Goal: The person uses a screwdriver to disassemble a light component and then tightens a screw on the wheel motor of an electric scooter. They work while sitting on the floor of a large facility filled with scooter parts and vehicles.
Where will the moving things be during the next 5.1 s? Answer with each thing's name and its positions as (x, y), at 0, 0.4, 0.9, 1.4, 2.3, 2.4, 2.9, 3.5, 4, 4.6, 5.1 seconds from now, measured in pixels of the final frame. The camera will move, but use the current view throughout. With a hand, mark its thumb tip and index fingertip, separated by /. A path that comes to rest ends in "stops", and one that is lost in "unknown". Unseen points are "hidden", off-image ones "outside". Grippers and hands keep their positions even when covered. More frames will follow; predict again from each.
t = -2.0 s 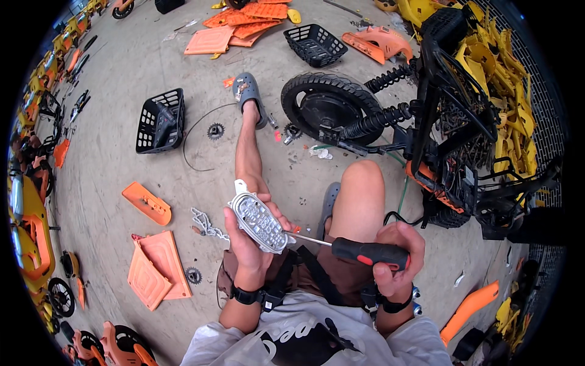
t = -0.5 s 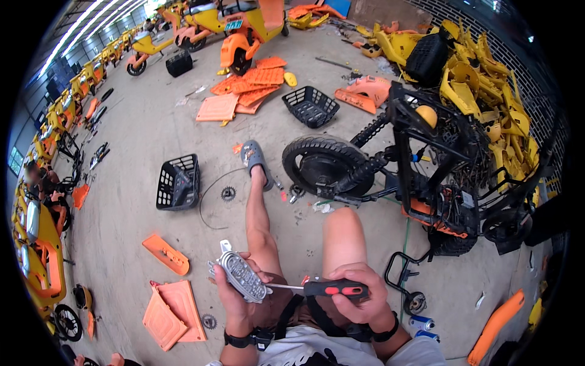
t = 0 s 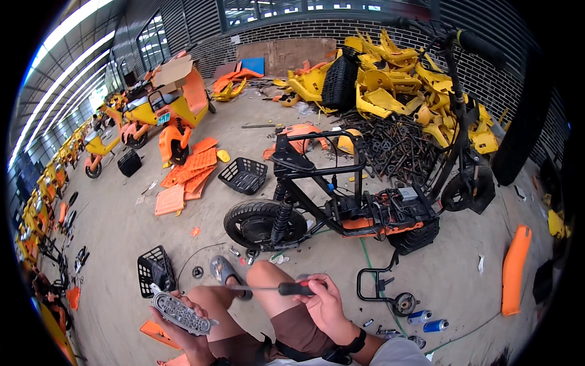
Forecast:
oval silver LED light unit: (182, 314) (185, 285) (181, 299) (152, 323) (174, 283) (172, 285) (186, 274) (190, 280) (193, 279) (201, 276) (207, 277)
black and red screwdriver: (285, 288) (307, 264) (311, 255) (305, 279) (300, 269) (299, 267) (295, 259) (275, 266) (254, 269) (243, 261) (234, 257)
left hand: (151, 308)/(175, 294) (157, 285)/(172, 266) (156, 305)/(165, 282) (154, 317)/(137, 305) (176, 282)/(174, 271) (171, 281)/(178, 269) (164, 279)/(188, 255) (165, 288)/(196, 262) (166, 287)/(201, 263) (189, 278)/(211, 262) (227, 286)/(214, 264)
right hand: (311, 286)/(307, 281) (320, 274)/(308, 273) (320, 259)/(312, 260) (312, 277)/(310, 279) (331, 300)/(339, 298) (330, 302)/(338, 299) (305, 270)/(302, 255) (280, 266)/(322, 220) (265, 278)/(292, 233) (258, 276)/(269, 227) (255, 271)/(258, 223)

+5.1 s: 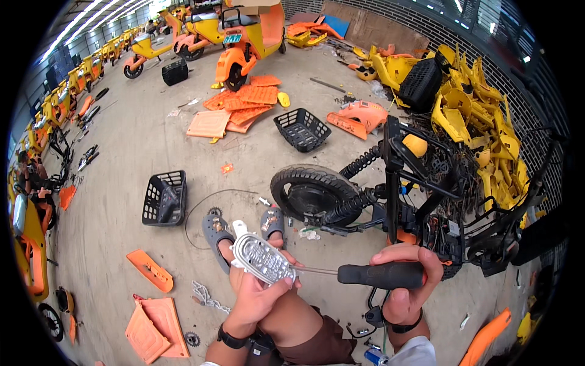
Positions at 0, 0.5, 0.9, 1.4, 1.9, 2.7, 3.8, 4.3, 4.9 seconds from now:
oval silver LED light unit: (264, 259) (258, 260) (258, 261) (259, 261) (256, 263) (255, 264) (256, 262) (253, 261) (257, 265)
black and red screwdriver: (363, 274) (355, 279) (355, 273) (357, 272) (353, 273) (358, 277) (351, 274) (349, 272) (358, 281)
left hand: (292, 280)/(278, 244) (288, 281)/(276, 245) (288, 282)/(275, 245) (289, 284)/(276, 244) (285, 291)/(274, 245) (284, 290)/(273, 246) (282, 289)/(273, 245) (283, 287)/(268, 245) (285, 292)/(275, 247)
right hand: (388, 300)/(425, 248) (380, 309)/(419, 252) (374, 304)/(418, 250) (394, 310)/(434, 243) (394, 299)/(400, 245) (389, 318)/(437, 247) (379, 319)/(422, 244) (371, 319)/(417, 246) (383, 308)/(430, 244)

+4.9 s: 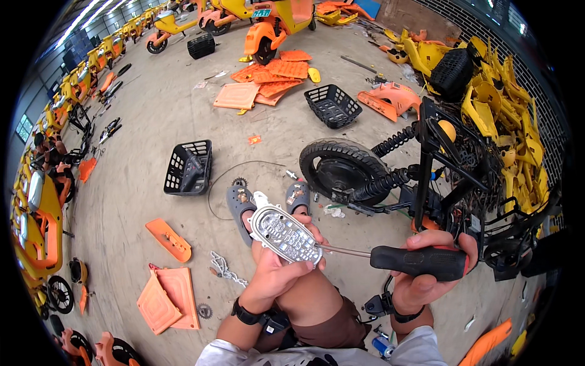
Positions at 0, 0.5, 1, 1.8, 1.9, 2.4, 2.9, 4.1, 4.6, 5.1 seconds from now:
oval silver LED light unit: (286, 235) (285, 234) (272, 234) (277, 239) (276, 238) (273, 238) (273, 239) (278, 239) stops
black and red screwdriver: (395, 258) (394, 256) (395, 254) (394, 213) (385, 227) (371, 243) (361, 247) (338, 231) (335, 227) (332, 227)
left hand: (314, 267)/(308, 217) (313, 263)/(306, 216) (302, 263)/(287, 212) (304, 267)/(291, 216) (303, 267)/(290, 217) (300, 267)/(288, 218) (299, 266)/(285, 216) (304, 266)/(293, 215) stops
right hand: (419, 290)/(466, 228) (415, 274)/(457, 230) (394, 269)/(448, 224) (415, 222)/(414, 222) (403, 234)/(399, 236) (377, 252)/(371, 248) (363, 250)/(355, 244) (337, 224)/(333, 229) (335, 220)/(330, 225) (333, 219)/(327, 223)

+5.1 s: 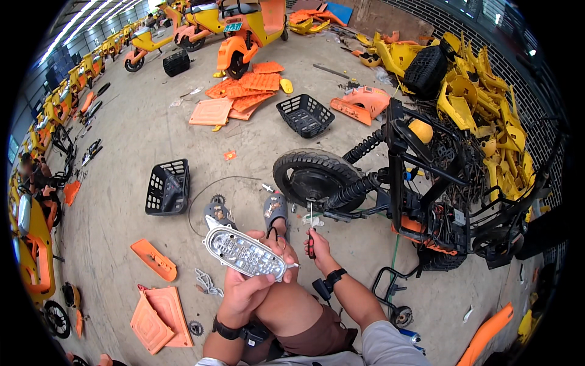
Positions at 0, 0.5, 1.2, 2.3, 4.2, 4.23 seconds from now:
black and red screwdriver: (311, 236) (311, 236) (301, 234) (297, 233) (329, 266) (329, 267)
left hand: (274, 280)/(260, 232) (273, 281)/(258, 231) (272, 281)/(255, 234) (271, 282)/(255, 235) (204, 247)/(268, 225) (204, 247)/(268, 224)
right hand: (311, 229)/(306, 233) (312, 229)/(306, 232) (300, 226)/(295, 232) (295, 225)/(292, 233) (353, 276)/(351, 259) (353, 277)/(350, 260)

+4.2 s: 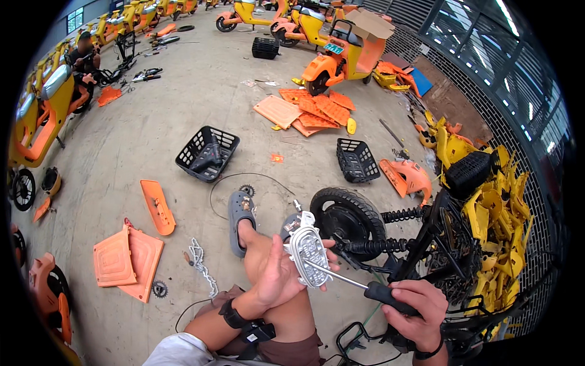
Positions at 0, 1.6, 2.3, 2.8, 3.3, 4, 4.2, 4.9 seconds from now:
oval silver LED light unit: (309, 255) (323, 258) (322, 260) (319, 262) (320, 262) (311, 261) stops
black and red screwdriver: (374, 291) (388, 267) (386, 276) (387, 263) (390, 266) (382, 267) (393, 269) (396, 276)
left hand: (270, 232)/(329, 240) (303, 234)/(343, 247) (304, 238)/(341, 250) (299, 239)/(337, 251) (299, 239)/(337, 251) (284, 237)/(330, 248) (287, 231)/(335, 247) (285, 233)/(331, 250)
right hand: (385, 305)/(397, 290) (464, 264)/(462, 234) (406, 289)/(421, 248) (408, 282)/(429, 237) (410, 278)/(428, 251) (385, 280)/(413, 255) (392, 274)/(418, 255) (394, 282)/(423, 268)

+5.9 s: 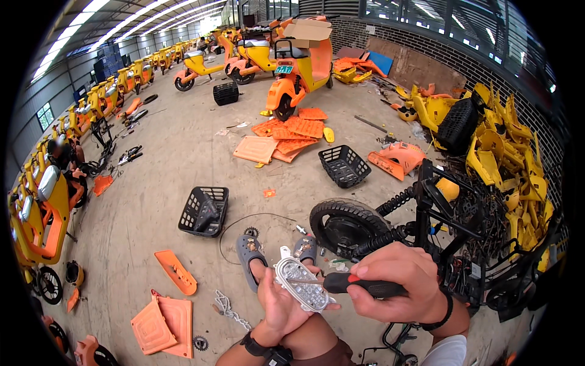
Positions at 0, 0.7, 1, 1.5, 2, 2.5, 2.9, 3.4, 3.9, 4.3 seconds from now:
black and red screwdriver: (345, 284) (348, 288) (348, 289) (347, 288) (351, 293) (352, 292) (341, 313) (345, 317) (390, 277) (391, 272)
left hand: (265, 266)/(316, 266) (272, 270)/(319, 270) (288, 273)/(318, 270) (292, 273)/(320, 272) (290, 273)/(320, 272) (274, 271)/(310, 272) (284, 277)/(316, 274) (293, 278)/(321, 274) (287, 277)/(317, 273) (284, 278)/(314, 272)
right hand: (349, 288)/(360, 267) (350, 290)/(362, 273) (353, 289)/(360, 275) (350, 294)/(363, 265) (350, 306)/(351, 286) (364, 306)/(368, 281) (352, 328)/(353, 307) (348, 329)/(349, 309) (397, 275)/(382, 274) (398, 269)/(384, 268)

